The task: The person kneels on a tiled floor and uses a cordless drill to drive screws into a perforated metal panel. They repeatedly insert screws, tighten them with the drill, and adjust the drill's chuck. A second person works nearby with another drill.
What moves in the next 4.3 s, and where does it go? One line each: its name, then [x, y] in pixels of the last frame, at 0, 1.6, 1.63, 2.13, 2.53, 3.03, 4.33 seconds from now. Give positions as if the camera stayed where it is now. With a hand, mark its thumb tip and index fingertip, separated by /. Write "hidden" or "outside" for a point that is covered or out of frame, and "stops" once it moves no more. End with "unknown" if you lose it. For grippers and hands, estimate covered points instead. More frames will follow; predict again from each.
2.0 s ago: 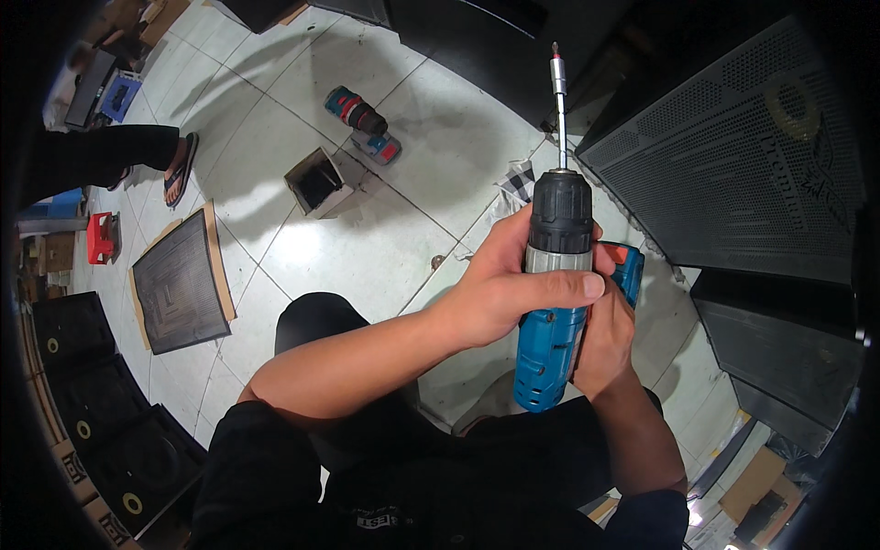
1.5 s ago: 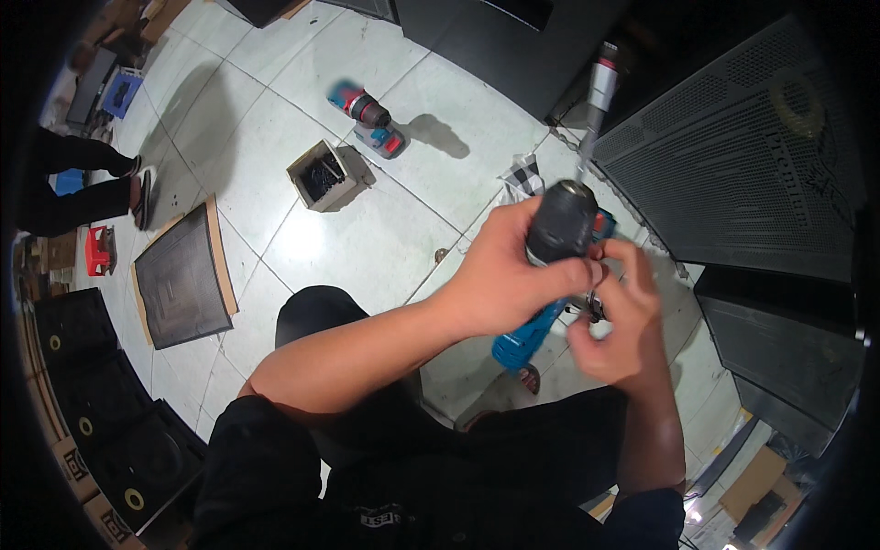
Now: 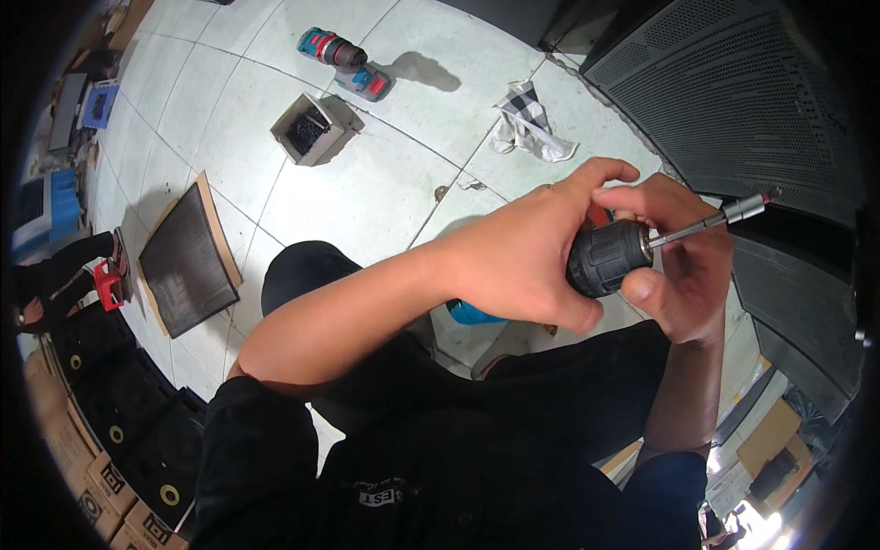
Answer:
blue cordless drill with long screwdriver bit: [594, 261] [601, 245] [603, 243] [598, 249] [610, 273] [611, 253] [625, 272]
left hand: [588, 310]/[637, 176] [598, 290]/[630, 172] [597, 287]/[625, 170] [591, 272]/[587, 238] [577, 293]/[581, 266] [572, 282]/[578, 258] [574, 286]/[583, 252]
right hand: [625, 313]/[609, 190] [575, 238]/[610, 244] [574, 230]/[614, 247] [597, 217]/[630, 249] [571, 300]/[637, 256] [567, 268]/[632, 256] [564, 284]/[630, 256]

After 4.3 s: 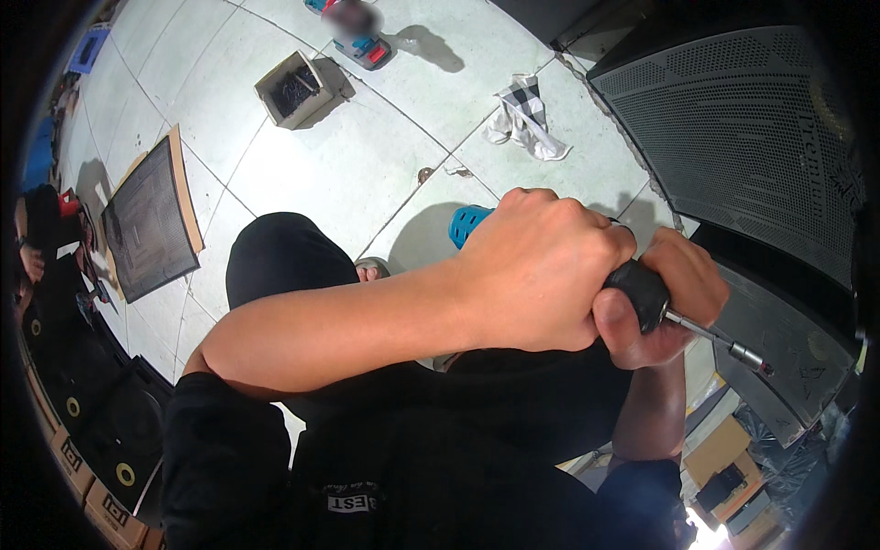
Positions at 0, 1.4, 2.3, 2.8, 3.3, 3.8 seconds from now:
blue cordless drill with long screwdriver bit: [635, 291] [632, 312] [614, 298] [567, 298] [553, 308] [546, 312]
left hand: [579, 297]/[592, 264] [581, 313]/[591, 280] [582, 309]/[588, 273] [564, 346]/[571, 287] [555, 337]/[560, 294] [554, 334]/[555, 272]
right hand: [587, 300]/[641, 276] [589, 325]/[640, 296] [596, 288]/[638, 292] [557, 305]/[620, 302] [553, 318]/[607, 305] [550, 314]/[603, 301]

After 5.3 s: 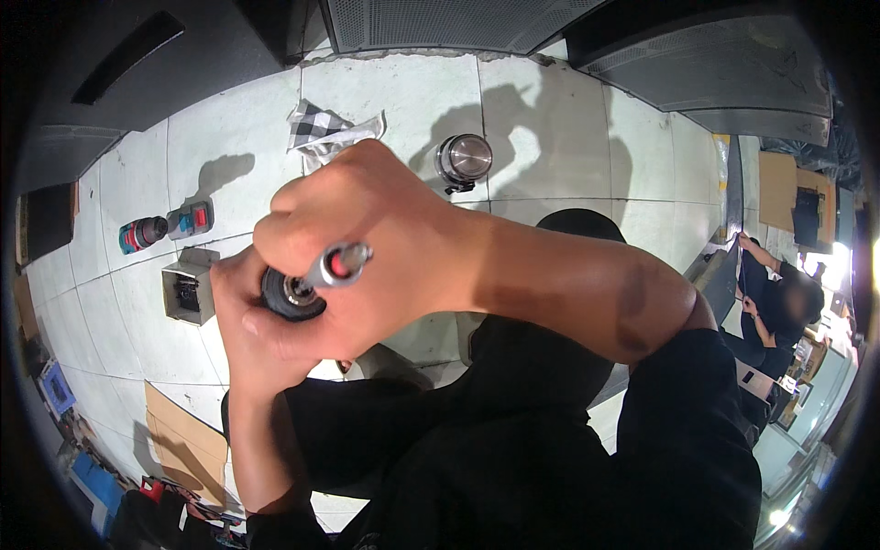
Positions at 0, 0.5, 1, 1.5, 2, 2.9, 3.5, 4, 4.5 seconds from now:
blue cordless drill with long screwdriver bit: [290, 293] [258, 169] [301, 74] [295, 116] [251, 154] [217, 150] [209, 194] [217, 190] [218, 206]
left hand: [334, 297]/[285, 256] [248, 164]/[235, 155] [305, 79]/[284, 63] [284, 113]/[270, 104] [206, 138]/[200, 141] [169, 98]/[165, 128] [153, 145]/[155, 163] [158, 134]/[159, 154] [154, 175]/[156, 197]
right hand: [284, 313]/[319, 273] [270, 89]/[335, 88] unknown

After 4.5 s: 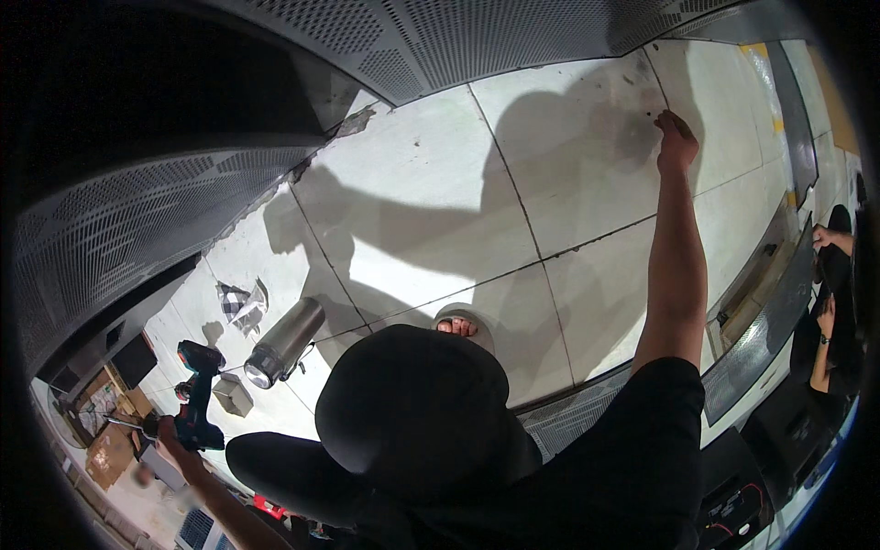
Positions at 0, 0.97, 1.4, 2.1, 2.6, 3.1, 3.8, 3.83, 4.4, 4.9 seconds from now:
blue cordless drill with long screwdriver bit: [194, 406] [189, 405] [167, 411] [154, 398] [177, 442] [178, 453] [171, 439] [171, 440] [198, 448] [208, 460]
left hand: [161, 419]/[169, 417] [173, 412]/[177, 409] [173, 415]/[169, 410] [156, 400]/[156, 394] [181, 445]/[185, 442] [176, 454]/[179, 451] [179, 443]/[175, 436] [179, 444]/[176, 437] [203, 452]/[194, 445] [223, 460]/[214, 450]
right hand: [665, 117]/[664, 109] [593, 124]/[579, 114] [278, 404]/[280, 395] [229, 391]/[236, 384] [275, 306]/[270, 295] [342, 299]/[337, 284] [240, 391]/[237, 382] [245, 395]/[241, 385] [195, 466]/[191, 451] [208, 467]/[205, 466]

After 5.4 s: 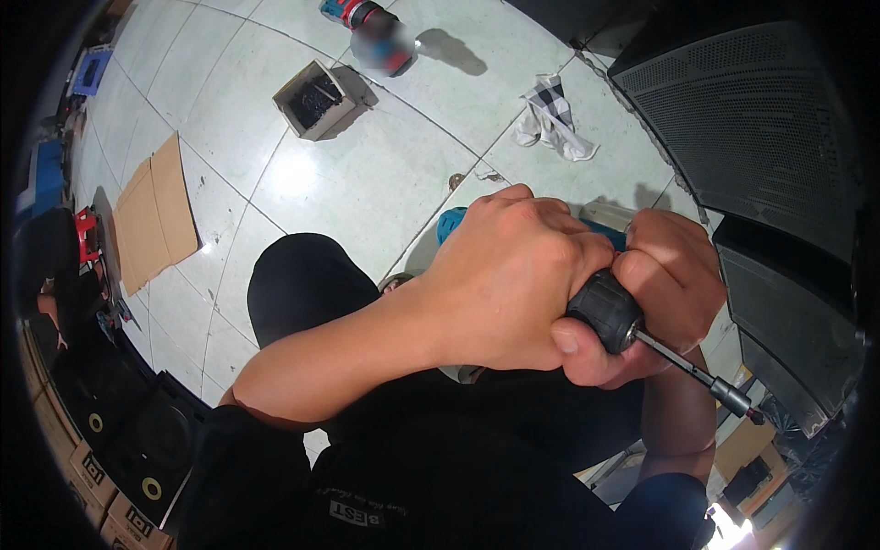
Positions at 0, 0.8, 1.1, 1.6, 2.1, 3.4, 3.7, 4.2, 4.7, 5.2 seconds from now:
blue cordless drill with long screwdriver bit: [601, 308] [617, 275] [600, 259] [602, 261] [604, 257] [575, 273] [579, 283] [581, 300] [584, 285] [586, 275]
left hand: [568, 319]/[570, 284] [571, 304]/[573, 256] [558, 286]/[547, 250] [549, 293]/[549, 258] [546, 289]/[546, 252] [548, 296]/[550, 267] [548, 303]/[551, 275] [547, 325]/[561, 289] [559, 307]/[570, 274] [566, 297]/[578, 258]
right hand: [556, 324]/[621, 277] [612, 286]/[626, 250] [597, 250]/[614, 236] [577, 281]/[612, 241] [586, 248]/[622, 240] [537, 310]/[608, 260] [536, 315]/[620, 276] [543, 340]/[619, 285] [544, 305]/[624, 283] [541, 280]/[610, 287]

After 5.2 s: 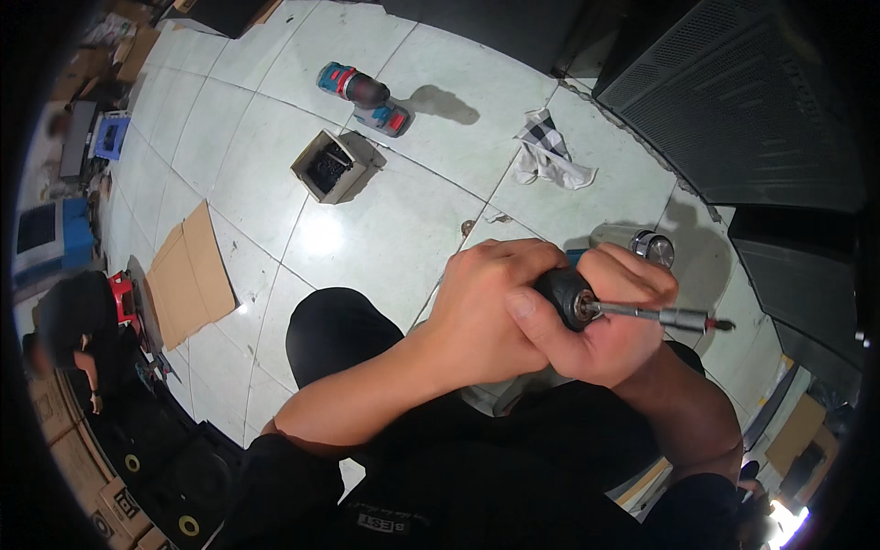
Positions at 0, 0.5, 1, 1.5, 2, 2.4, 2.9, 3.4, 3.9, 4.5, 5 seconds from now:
blue cordless drill with long screwdriver bit: [564, 296] [562, 353] [569, 376] [570, 394] [573, 368] [573, 300] [548, 254] [502, 283] [505, 261] [506, 275] [502, 237]
left hand: [553, 319]/[558, 281] [559, 377]/[564, 329] [568, 410]/[572, 356] [559, 413]/[568, 370] [570, 376]/[565, 342] [560, 321]/[560, 289] [535, 285]/[531, 258] [509, 275]/[499, 257] [517, 281]/[512, 268] [538, 293]/[528, 276] [539, 276]/[523, 268]
right hand: [516, 306]/[587, 303] [526, 368]/[606, 344] [537, 384]/[608, 356] [526, 401]/[604, 366] [534, 380]/[610, 355] [547, 309]/[608, 303] [583, 303]/[616, 282] [535, 250]/[533, 242] [543, 277]/[547, 268] [553, 247]/[553, 249] [553, 248]/[554, 251]

